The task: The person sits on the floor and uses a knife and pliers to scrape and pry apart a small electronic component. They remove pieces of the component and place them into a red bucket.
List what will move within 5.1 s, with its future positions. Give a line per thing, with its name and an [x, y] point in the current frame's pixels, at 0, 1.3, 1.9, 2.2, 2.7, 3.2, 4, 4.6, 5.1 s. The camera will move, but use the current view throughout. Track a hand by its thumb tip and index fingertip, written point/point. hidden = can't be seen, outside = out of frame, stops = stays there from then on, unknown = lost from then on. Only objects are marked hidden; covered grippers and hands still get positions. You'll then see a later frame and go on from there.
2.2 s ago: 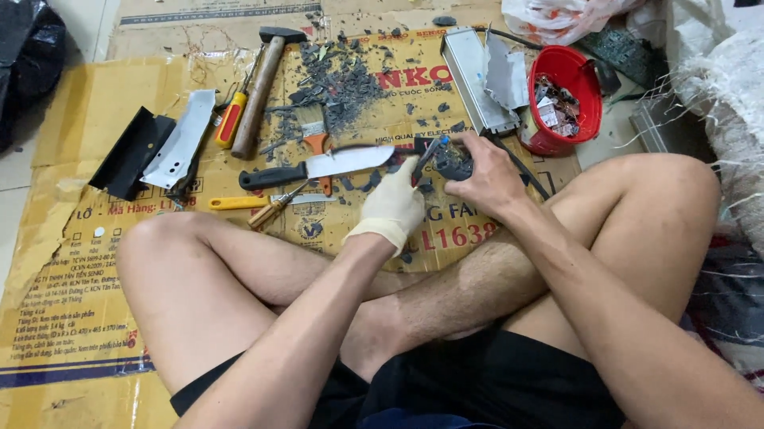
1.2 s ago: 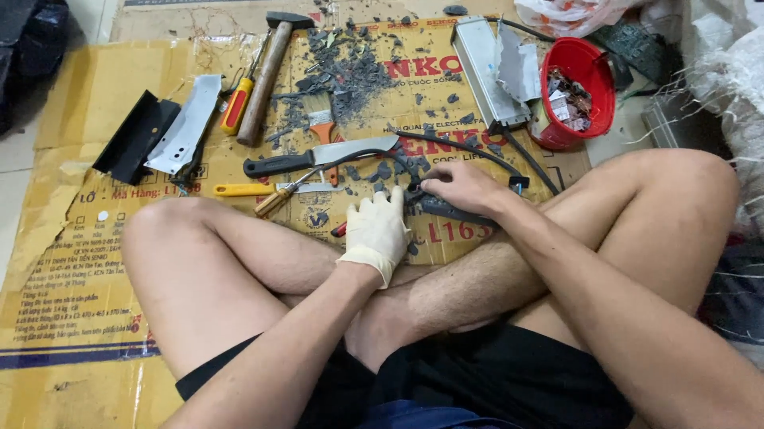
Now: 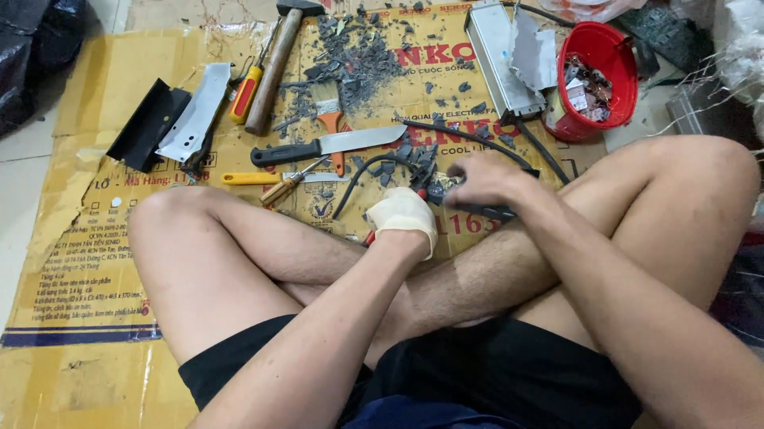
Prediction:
red and black pliers: [408, 205] [418, 166] [417, 164] [418, 167] [420, 170] [407, 198] [421, 178] [409, 205] [401, 167]
dark gray potted electronic component: [472, 200] [466, 177] [467, 177] [467, 178] [467, 176] [477, 195] [477, 195] [467, 181] [459, 177]
short black cable with end plate: [365, 164] [368, 145] [371, 122] [370, 123] [365, 154] [365, 174] [377, 160] [369, 177] [360, 150]
left hand: [418, 208]/[406, 210] [417, 191]/[407, 195] [415, 182]/[394, 186] [421, 187]/[397, 185] [430, 195]/[418, 200] [428, 196]/[410, 199] [436, 191]/[415, 187] [416, 189]/[416, 190] [410, 182]/[387, 188]
right hand: [447, 194]/[446, 173] [445, 187]/[452, 171] [442, 185]/[452, 165] [443, 186]/[454, 165] [442, 183]/[449, 163] [390, 234]/[398, 232] [407, 221]/[399, 235] [435, 182]/[467, 168] [441, 191]/[458, 165]

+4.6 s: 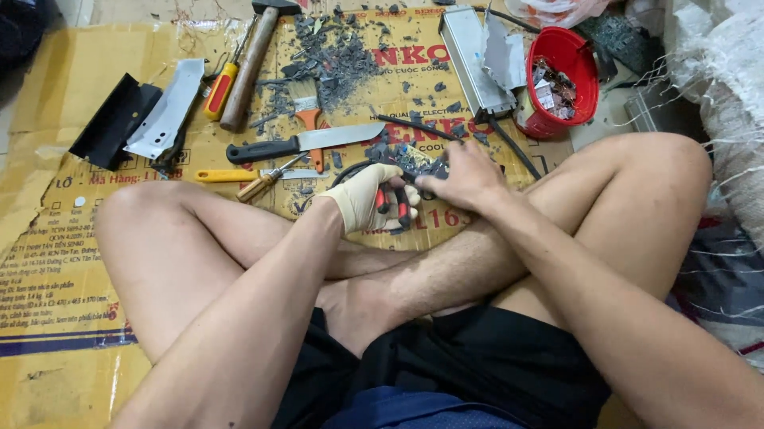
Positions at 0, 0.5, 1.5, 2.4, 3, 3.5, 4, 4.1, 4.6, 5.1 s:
red and black pliers: [393, 197] [383, 161] [383, 160] [396, 176] [372, 195] [332, 196] [337, 191] [342, 190] [339, 186] [328, 189]
dark gray potted electronic component: [449, 174] [441, 170] [442, 167] [443, 189] stops
short black cable with end plate: [352, 169] [342, 143] [349, 163] [348, 164] [332, 161] [362, 173] [440, 74] [440, 96] [451, 87] [349, 175]
left hand: [399, 180]/[399, 182] [393, 175]/[370, 181] [387, 179]/[376, 185] [413, 190]/[393, 192] [388, 178]/[386, 183] [365, 207]/[367, 199] [349, 208]/[348, 193] [345, 203]/[344, 195] [344, 192]/[336, 193] [342, 171]/[340, 158]
right hand: [418, 175]/[449, 161] [424, 184]/[439, 159] [426, 179]/[441, 151] [382, 211]/[377, 222] [380, 185]/[392, 204] [424, 145]/[422, 173] [455, 124]/[456, 142] [467, 130]/[475, 144] [473, 112]/[472, 128] [376, 203]/[387, 192]

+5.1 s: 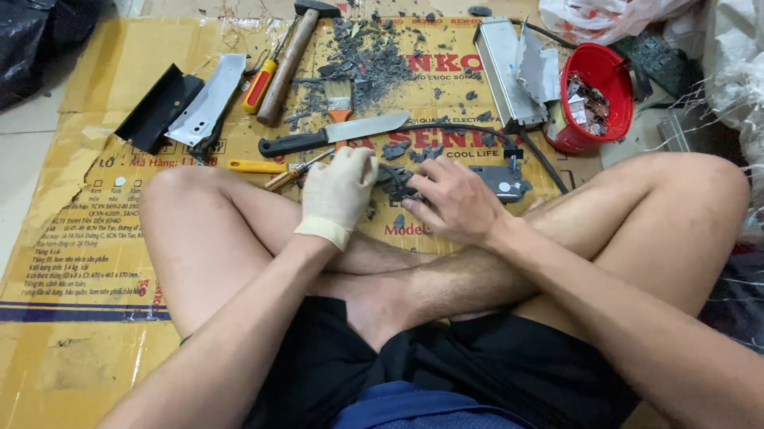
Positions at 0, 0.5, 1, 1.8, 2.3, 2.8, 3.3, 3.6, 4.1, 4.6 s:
red and black pliers: [370, 180] [370, 180] [370, 180] [356, 178] [351, 178] [357, 180] stops
dark gray potted electronic component: [480, 181] [475, 185] [478, 181] [458, 182] stops
short black cable with end plate: [384, 168] [289, 170] [146, 110] [119, 141] stops
black angled cover: [159, 107] [159, 107] [166, 90] [141, 89] stops
left hand: [376, 166]/[374, 153] [252, 104]/[277, 125] [195, 103]/[209, 103] [354, 188]/[349, 194] [352, 187]/[349, 193] [353, 188]/[350, 194] [355, 186]/[351, 191] [356, 185]/[352, 190] [359, 186]/[355, 191] [497, 247]/[490, 244]
right hand: [407, 197]/[418, 188] [424, 198]/[441, 183] [427, 193]/[439, 179] [458, 242]/[494, 208] [462, 265]/[482, 244] [475, 222]/[476, 220] [440, 158]/[435, 150] [443, 158]/[429, 147] [433, 163]/[430, 158] [454, 157]/[455, 153]

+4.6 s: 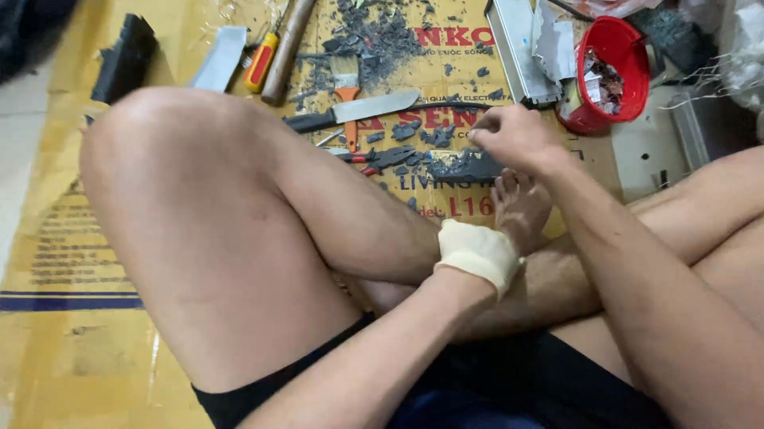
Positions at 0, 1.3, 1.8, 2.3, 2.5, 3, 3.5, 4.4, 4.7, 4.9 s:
red and black pliers: [370, 160] [370, 160] [370, 160] [370, 160] [370, 160] [370, 160] [354, 150] [357, 112] [288, 94] [282, 100]
dark gray potted electronic component: [475, 166] [475, 166] [503, 169] [494, 167] [488, 164] [488, 166] [496, 168] [505, 173] [513, 174] [502, 171]
large black-handled knife: [344, 112] [344, 112] [344, 112] [344, 112] [344, 112] [344, 112] [344, 112] [350, 88] [341, 86] [340, 88]
wooden-handled screwdriver: [306, 147] [306, 147] [306, 147] [306, 147] [306, 147] [306, 147] [306, 147] [323, 139] [327, 137] [330, 135]
yellow-handled small knife: [291, 144] [291, 144] [291, 144] [291, 144] [291, 144] [291, 144] [291, 144] [291, 144] [291, 144] [336, 135]
left hand: [515, 233]/[506, 229] [518, 224]/[517, 204] [493, 241]/[466, 241] [425, 198]/[406, 194] [411, 193]/[396, 187] [437, 214]/[441, 203] [409, 149]/[408, 155] [370, 123]/[339, 108] [317, 119]/[291, 108] [314, 142]/[299, 142]
right hand: [474, 136]/[473, 131] [464, 154]/[465, 155] [458, 198]/[458, 206] [465, 171]/[472, 147] [466, 185]/[479, 147] [469, 183]/[482, 157] [470, 182]/[484, 156] [446, 181]/[441, 164] [447, 175]/[440, 162] [444, 176]/[461, 150]

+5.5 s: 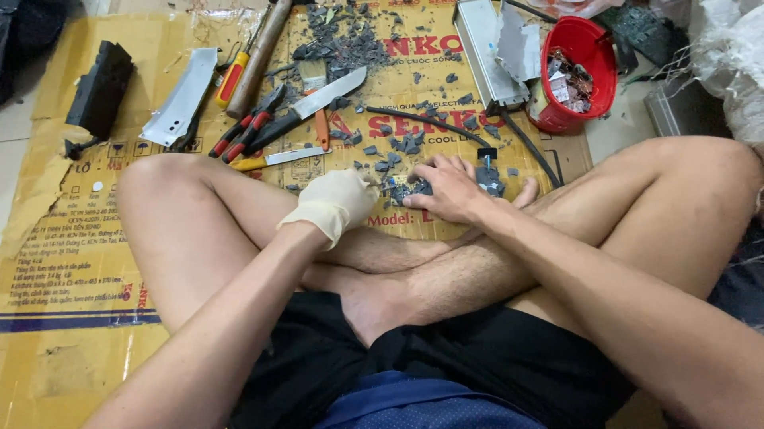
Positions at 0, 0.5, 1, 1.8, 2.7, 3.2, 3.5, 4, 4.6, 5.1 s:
left hand: [372, 189]/[373, 189] [374, 188]/[367, 198] [362, 200]/[361, 201] [358, 213]/[359, 204] [369, 196]/[370, 202] [383, 197]/[381, 207] [398, 177]/[396, 187] [367, 189]/[370, 196] [377, 197]/[374, 189] [379, 197]/[378, 202]
right hand: [405, 202]/[410, 183] [405, 203]/[408, 185] [406, 204]/[410, 186] [404, 202]/[409, 185] [406, 206]/[411, 188] [408, 205]/[413, 188] [412, 198]/[411, 177] [409, 201]/[420, 172] stops

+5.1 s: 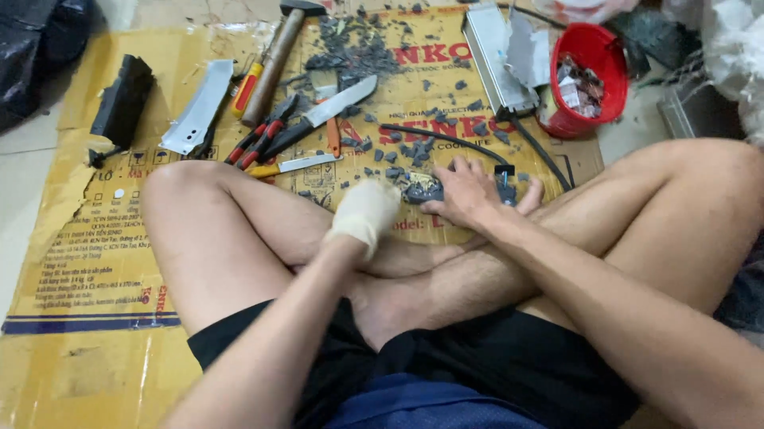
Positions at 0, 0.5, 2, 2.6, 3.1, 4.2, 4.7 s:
left hand: [392, 203]/[390, 208] [379, 215]/[381, 207] [385, 184]/[390, 188] [391, 180]/[382, 188] [384, 190]/[383, 193] [381, 205]/[379, 212] [379, 218]/[378, 216]
right hand: [426, 210]/[437, 181] [424, 207]/[434, 177] [425, 206]/[424, 176] [419, 211]/[417, 181] [424, 211]/[421, 182] [424, 216]/[432, 195] [420, 210]/[409, 188]

